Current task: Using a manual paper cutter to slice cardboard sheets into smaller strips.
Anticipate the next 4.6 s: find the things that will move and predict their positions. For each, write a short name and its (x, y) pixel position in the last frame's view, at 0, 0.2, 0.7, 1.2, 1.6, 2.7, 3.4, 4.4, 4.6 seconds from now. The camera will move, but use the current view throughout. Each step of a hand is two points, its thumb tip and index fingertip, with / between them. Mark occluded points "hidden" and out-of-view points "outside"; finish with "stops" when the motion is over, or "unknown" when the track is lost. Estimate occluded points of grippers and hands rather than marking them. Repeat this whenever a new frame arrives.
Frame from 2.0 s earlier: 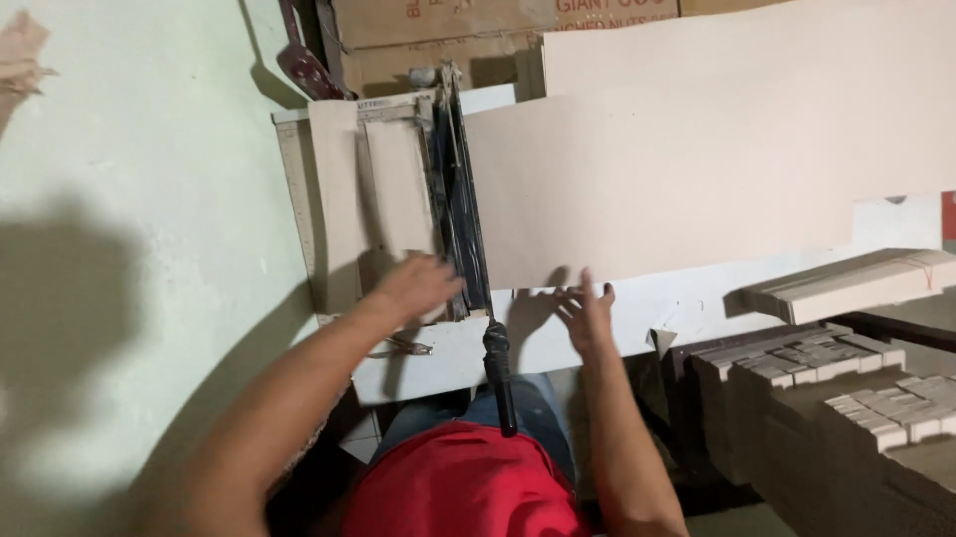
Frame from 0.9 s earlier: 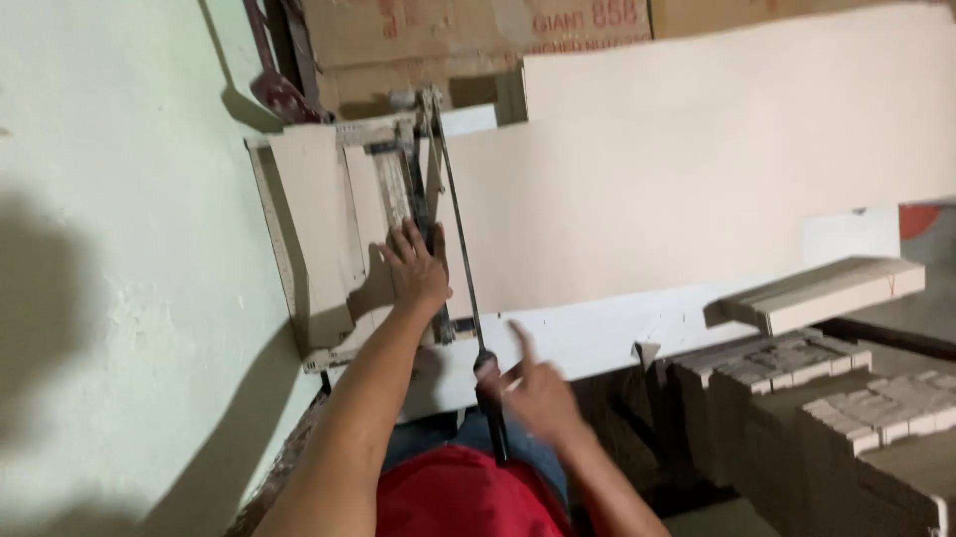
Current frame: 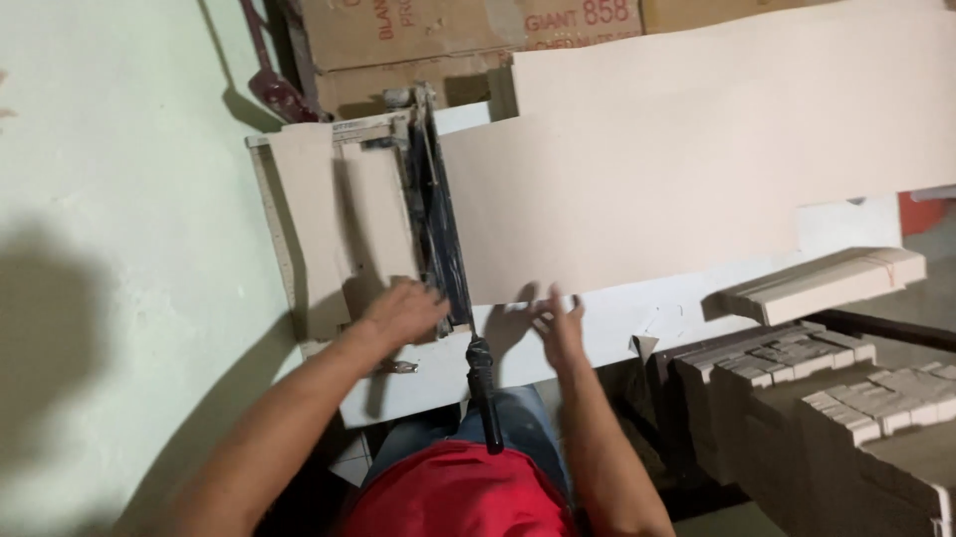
large beige cardboard sheet: (621, 200) (624, 206) (597, 199) (604, 200) (604, 200) (609, 193) (735, 84) (700, 220) (650, 230)
cardboard strip: (385, 236) (328, 233) (334, 229) (334, 229) (334, 229) hidden hidden hidden hidden
cardboard strip: hidden hidden hidden hidden (443, 213) (322, 220) (318, 227) stops
left hand: (430, 315)/(432, 315) (371, 305)/(373, 304) (447, 287)/(435, 227) (447, 291)/(434, 225) (448, 280)/(460, 253) (340, 233)/(288, 200) (402, 356)/(378, 331) (378, 443)/(367, 422) (388, 434)/(378, 410)
right hand: (553, 286)/(573, 297) (570, 285)/(570, 286) (530, 293)/(531, 295) (467, 378)/(482, 334) (475, 384)/(496, 337) (646, 272)/(649, 281) outside (641, 303)/(659, 304) (589, 315)/(609, 313)

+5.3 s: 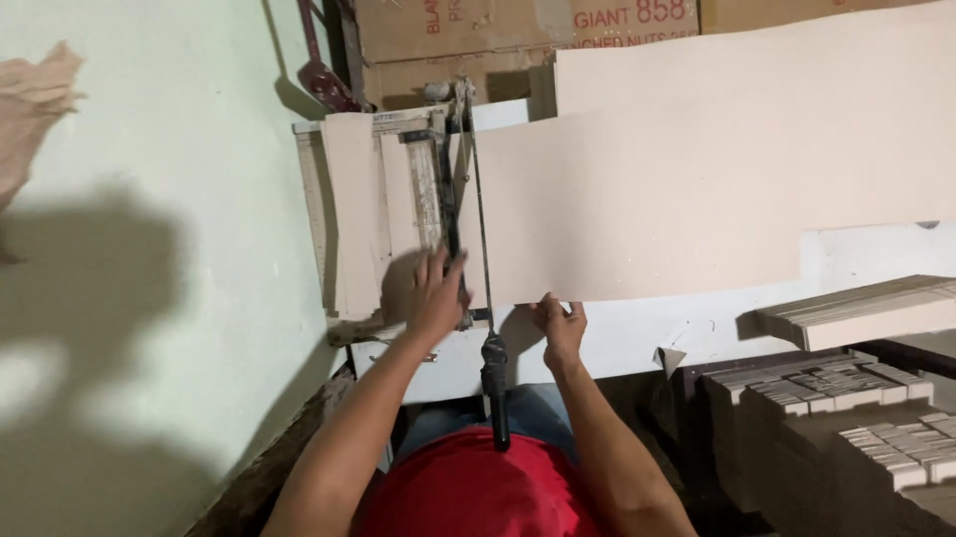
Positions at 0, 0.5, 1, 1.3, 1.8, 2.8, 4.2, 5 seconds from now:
large beige cardboard sheet: (627, 206) (620, 194) (621, 197) (621, 197) (621, 197) (605, 203) (613, 201) (613, 201)
cardboard strip: hidden hidden hidden (467, 207) (467, 212) (355, 213) stops
left hand: (467, 294)/(461, 259) (470, 266)/(458, 203) (464, 269)/(457, 206) (465, 265)/(457, 201) (472, 263)/(465, 228) (380, 246)/(349, 196) (466, 278)/(458, 215) (462, 269)/(468, 256)
right hand: (548, 291)/(555, 289) (542, 292)/(542, 297) (479, 368)/(498, 327) (483, 364)/(502, 329) (496, 350)/(502, 323) (531, 291)/(525, 305) (487, 358)/(503, 322) (484, 348)/(501, 318)

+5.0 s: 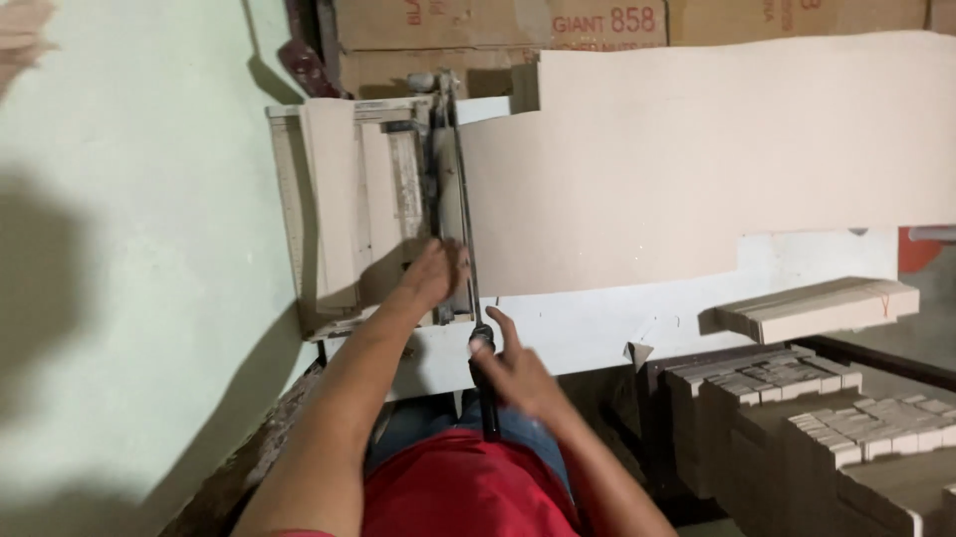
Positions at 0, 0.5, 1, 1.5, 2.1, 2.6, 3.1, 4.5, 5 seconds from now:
large beige cardboard sheet: (597, 197) (603, 205) (567, 198) (585, 203) (585, 203) (604, 211) (573, 201) (586, 200) (565, 211)
cardboard strip: (453, 216) (328, 206) (327, 204) (327, 204) (327, 204) hidden hidden hidden hidden
cardboard strip: hidden hidden hidden hidden (447, 226) (337, 208) (339, 192) hidden hidden
cardboard strip: hidden hidden hidden hidden hidden hidden hidden (401, 220) (338, 203)
left hand: (449, 265)/(455, 253) (361, 271)/(360, 266) (456, 279)/(445, 216) (430, 273)/(447, 215) (453, 270)/(460, 273) (381, 243)/(355, 204) (397, 225)/(382, 174) (436, 297)/(432, 298) (411, 276)/(420, 247)
right hand: (476, 343)/(489, 315) (581, 289)/(578, 299) (534, 284)/(532, 295) (452, 379)/(487, 326) (511, 331)/(505, 323) (573, 298)/(573, 312) (526, 286)/(519, 295) (544, 301)/(550, 304) (532, 300)/(532, 301)

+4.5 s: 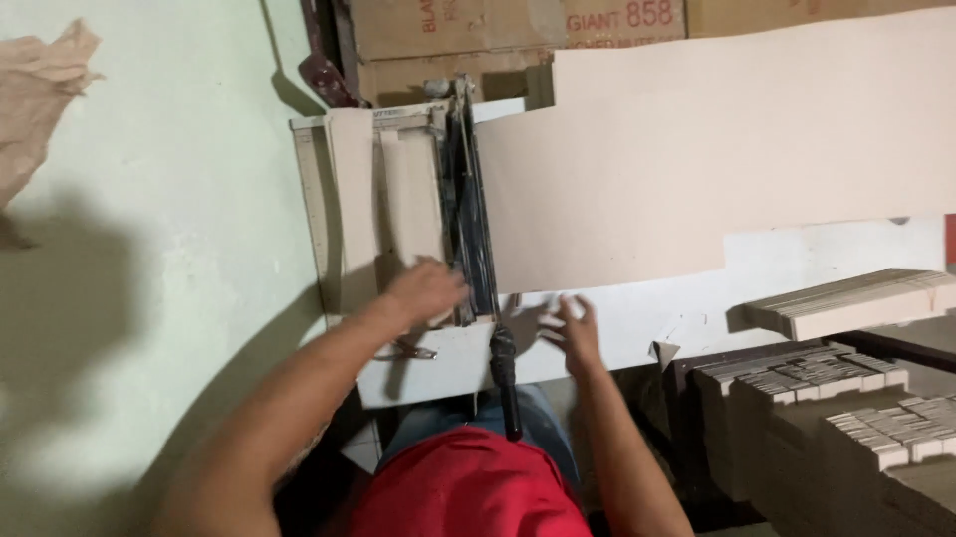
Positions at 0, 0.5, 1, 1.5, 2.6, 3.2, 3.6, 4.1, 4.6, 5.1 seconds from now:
large beige cardboard sheet: (600, 194) (579, 206) (584, 196) (584, 196) (568, 210) (567, 195) (578, 196) (578, 196) (578, 196) (574, 224)
cardboard strip: (417, 221) (356, 206) (356, 206) (356, 206) hidden hidden hidden hidden hidden hidden
cardboard strip: hidden hidden hidden (469, 209) (350, 205) (355, 202) (355, 202) (355, 202) hidden hidden
cardboard strip: hidden hidden hidden hidden hidden hidden hidden (472, 205) (432, 216) (358, 208)
left hand: (454, 295)/(450, 297) (429, 275)/(437, 246) (469, 281)/(459, 219) (472, 280)/(467, 218) (377, 234)/(330, 189) (479, 271)/(463, 209) (469, 271)/(459, 213) (468, 272)/(460, 210) (460, 297)/(456, 301) (395, 266)/(395, 235)
right hand: (561, 296)/(568, 299) (549, 296)/(550, 297) (495, 333)/(513, 313) (489, 367)/(511, 324) (546, 299)/(547, 307) (535, 284)/(531, 299) (482, 377)/(512, 325) (497, 364)/(510, 321) (546, 309)/(548, 310) (564, 304)/(567, 317)

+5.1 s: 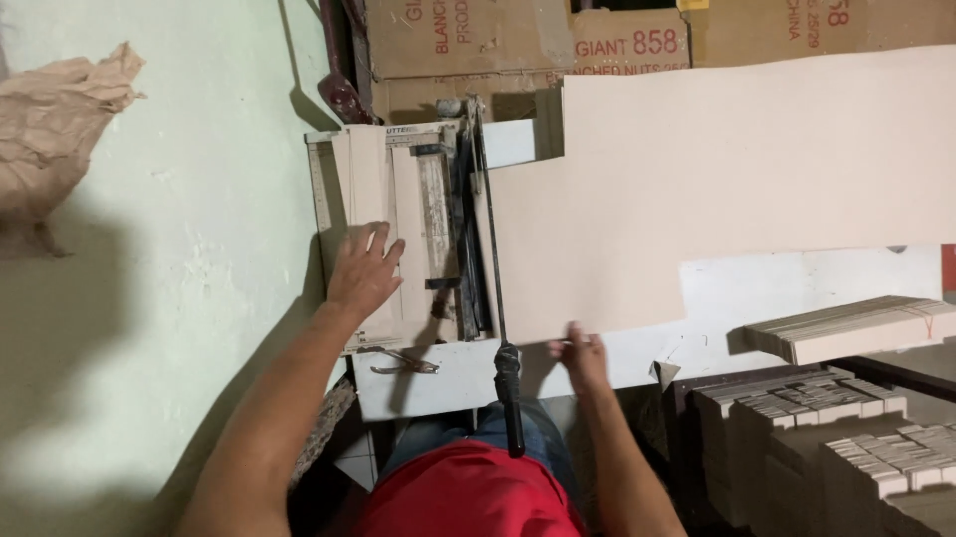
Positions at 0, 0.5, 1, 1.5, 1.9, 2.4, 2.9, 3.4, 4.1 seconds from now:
large beige cardboard sheet: (580, 243) (563, 218) (574, 219) stops
cardboard strip: hidden hidden (478, 222) (474, 223) (479, 223) (478, 244) (467, 296) (376, 235) (368, 215)
left hand: (404, 279)/(405, 248) (481, 295)/(463, 241) (476, 294)/(472, 233) (479, 294)/(472, 233) (484, 281)/(497, 252) (450, 317)/(453, 309) (479, 304)/(452, 285) (379, 245)/(369, 239) (383, 246)/(338, 220)
right hand: (568, 321)/(570, 334) (534, 304)/(530, 320) (492, 367)/(508, 336) (493, 371)/(509, 337) (492, 372)/(517, 336) (513, 322)/(526, 312) (482, 385)/(481, 377) (531, 348)/(528, 347) (581, 298)/(584, 309)

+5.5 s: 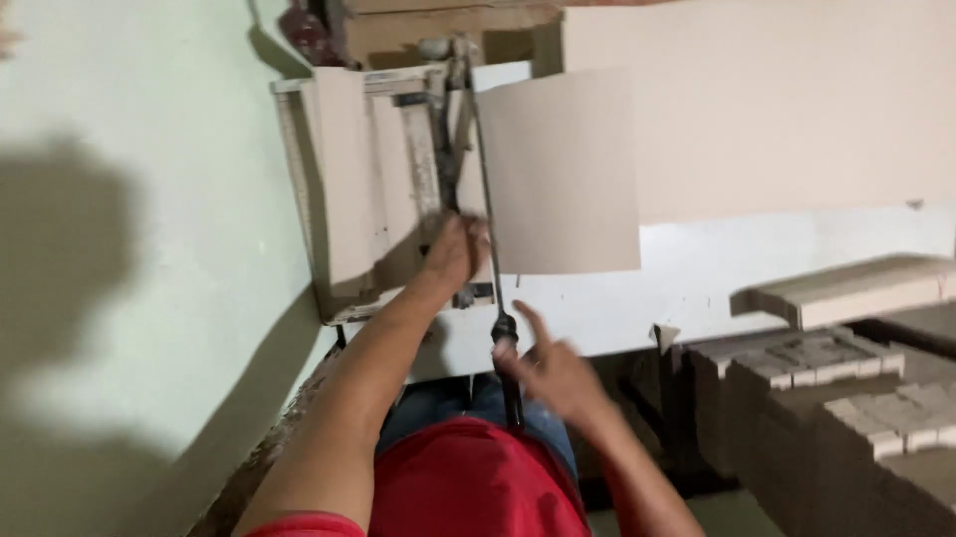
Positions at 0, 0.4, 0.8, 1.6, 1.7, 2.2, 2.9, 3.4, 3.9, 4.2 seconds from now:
large beige cardboard sheet: (562, 176) (554, 177) (559, 179) (536, 186) (537, 184) (547, 186) (547, 186) (540, 214) (521, 181) (525, 179)
cardboard strip: (472, 191) (379, 187) (346, 182) (342, 184) (342, 184) (342, 184) hidden hidden hidden hidden
cardboard strip: hidden hidden hidden hidden hidden (465, 190) (377, 187) (345, 181) stops
left hand: (482, 226)/(470, 200) (437, 291)/(438, 284) (383, 259)/(384, 243) (477, 265)/(464, 197) (470, 264)/(461, 196) (468, 267)/(462, 197) (392, 263)/(387, 270) (362, 222)/(321, 177) (475, 247)/(461, 191) (471, 255)/(452, 200)
right hand: (502, 349)/(521, 300) (465, 247)/(464, 233) (529, 274)/(528, 280) (550, 272)/(546, 282) (541, 277)/(536, 296) (490, 352)/(508, 310) (547, 295)/(557, 299) (572, 294)/(570, 303) (549, 268)/(541, 276) (517, 302)/(526, 292)

